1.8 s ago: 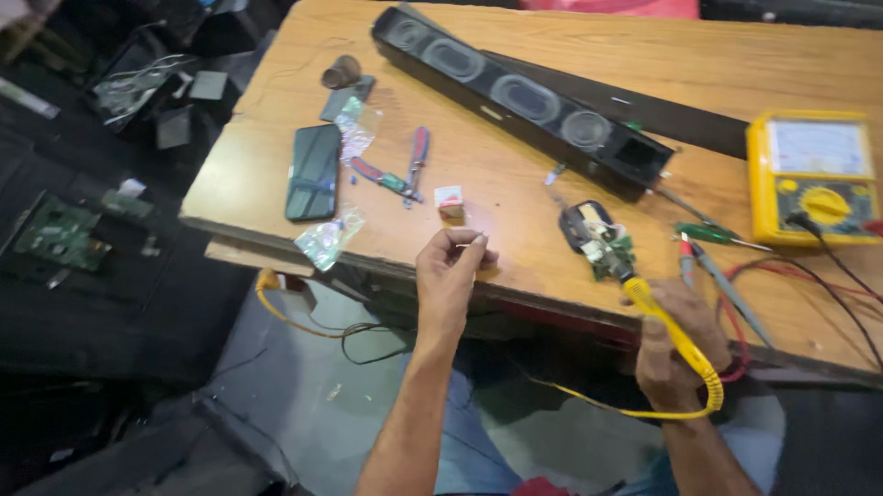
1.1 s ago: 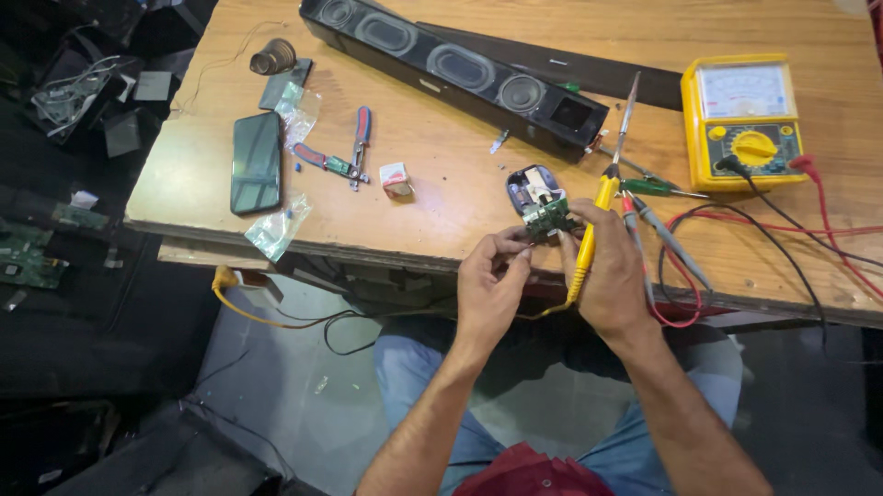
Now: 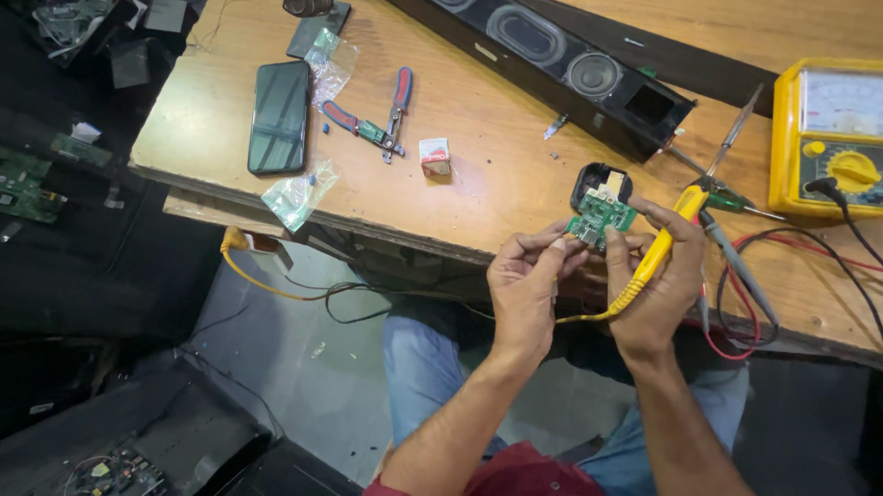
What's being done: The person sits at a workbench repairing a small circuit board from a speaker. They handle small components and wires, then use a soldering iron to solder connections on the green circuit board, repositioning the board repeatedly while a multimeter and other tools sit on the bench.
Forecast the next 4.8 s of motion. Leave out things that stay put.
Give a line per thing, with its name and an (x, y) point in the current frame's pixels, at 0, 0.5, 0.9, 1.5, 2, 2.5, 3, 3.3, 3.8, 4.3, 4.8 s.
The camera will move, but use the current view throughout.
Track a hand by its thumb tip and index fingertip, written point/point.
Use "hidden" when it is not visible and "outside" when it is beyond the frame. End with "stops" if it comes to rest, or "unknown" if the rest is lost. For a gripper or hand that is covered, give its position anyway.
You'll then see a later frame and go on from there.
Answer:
yellow soldering iron: (687, 207) (689, 205) (687, 201) (687, 200) (685, 194) (687, 195) (688, 197) (687, 192) stops
left hand: (558, 242)/(557, 238) (556, 240)/(557, 234) (554, 240)/(556, 237) (555, 239)/(556, 234) (559, 236)/(558, 231) (558, 235)/(562, 229) stops
right hand: (610, 234)/(647, 209) (611, 234)/(650, 214) (615, 234)/(653, 212) (619, 232)/(655, 214) (616, 230)/(652, 206) (620, 232)/(655, 208) (618, 234)/(654, 209) (620, 230)/(657, 202) (622, 227)/(660, 192) (617, 228)/(649, 196) (613, 230)/(645, 198)

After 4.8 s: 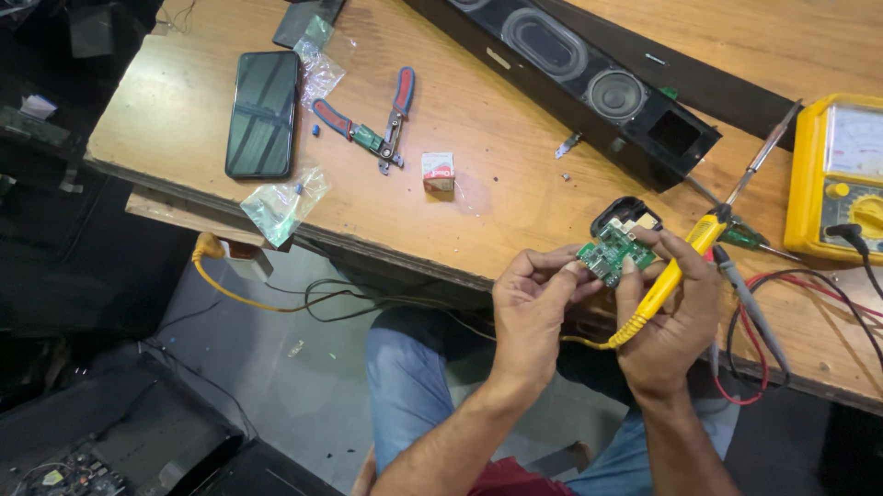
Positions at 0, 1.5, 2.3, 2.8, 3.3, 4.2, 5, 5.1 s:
yellow soldering iron: (705, 233) (705, 238) (709, 240) (880, 306) (783, 359) (742, 351) (740, 362) (732, 361)
right hand: (626, 268)/(664, 239) (623, 270)/(660, 239) (628, 269)/(662, 238) (873, 379)/outside (820, 400)/(829, 378) (759, 370)/(779, 347) (753, 393)/(766, 368) (743, 387)/(756, 364)

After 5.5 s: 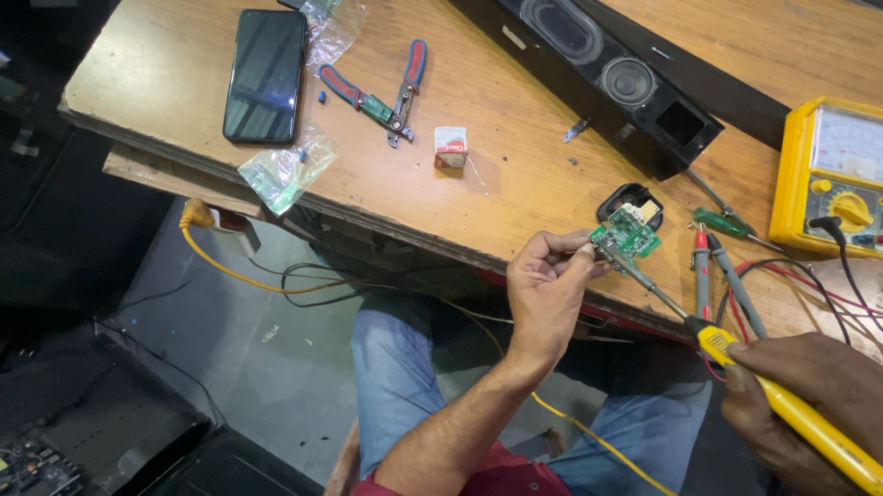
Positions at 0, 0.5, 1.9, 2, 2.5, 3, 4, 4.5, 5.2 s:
yellow soldering iron: (717, 343) (719, 343) (709, 348) (710, 348) (717, 349) (717, 349) (714, 349) (711, 349) (813, 342)
right hand: (726, 364)/(740, 346) (729, 371)/(746, 347) (709, 372)/(732, 348) (709, 370)/(732, 349) (719, 375)/(738, 350) (719, 372)/(741, 352) (716, 374)/(736, 350) (714, 375)/(728, 355) (774, 385)/(798, 359)

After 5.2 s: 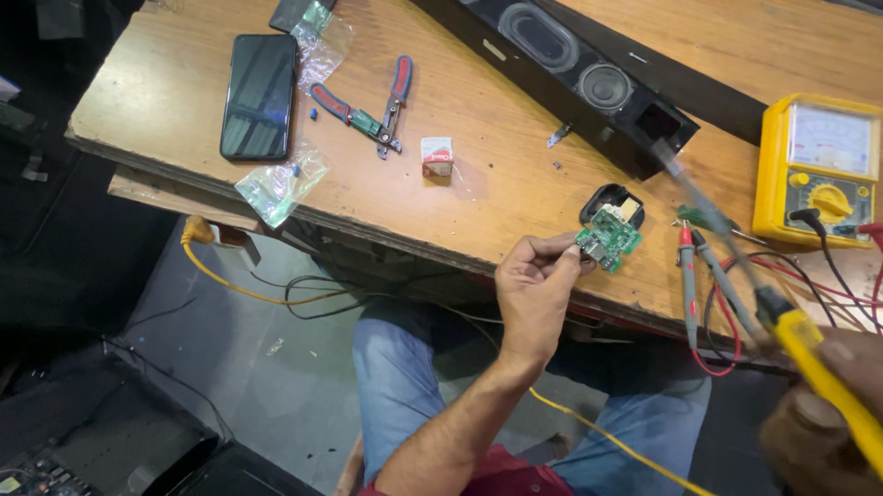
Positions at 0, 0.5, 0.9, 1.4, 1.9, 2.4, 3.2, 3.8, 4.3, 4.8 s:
yellow soldering iron: (797, 333) (738, 274) (661, 234) (664, 232) (666, 232) (667, 232) (667, 235) (688, 252) (732, 353) (726, 340)
right hand: (762, 378)/(784, 350) (685, 290)/(705, 277) (597, 276)/(635, 245) (594, 271)/(643, 242) (599, 266)/(642, 241) (597, 267)/(642, 242) (594, 273)/(643, 245) (639, 290)/(674, 256) (765, 376)/(754, 375) (743, 359)/(731, 334)

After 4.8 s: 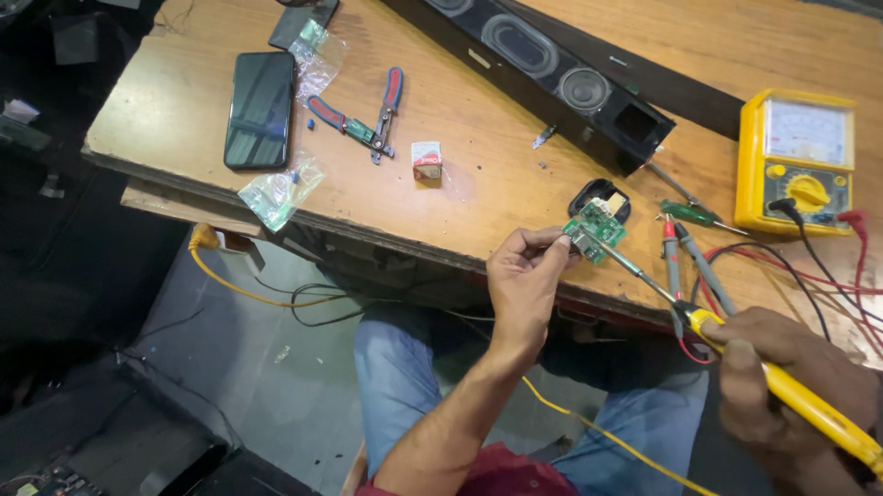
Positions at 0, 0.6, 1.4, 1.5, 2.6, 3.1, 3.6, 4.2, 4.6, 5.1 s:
yellow soldering iron: (709, 327) (701, 316) (685, 316) (684, 316) (684, 317) (686, 319) (685, 317) (692, 316) (700, 261) (635, 238)
right hand: (726, 344)/(714, 320) (723, 310)/(707, 312) (702, 307)/(691, 307) (698, 309)/(691, 309) (696, 309)/(689, 309) (701, 307)/(691, 309) (698, 309)/(692, 311) (717, 310)/(702, 312) (667, 282)/(671, 267) (590, 271)/(618, 243)

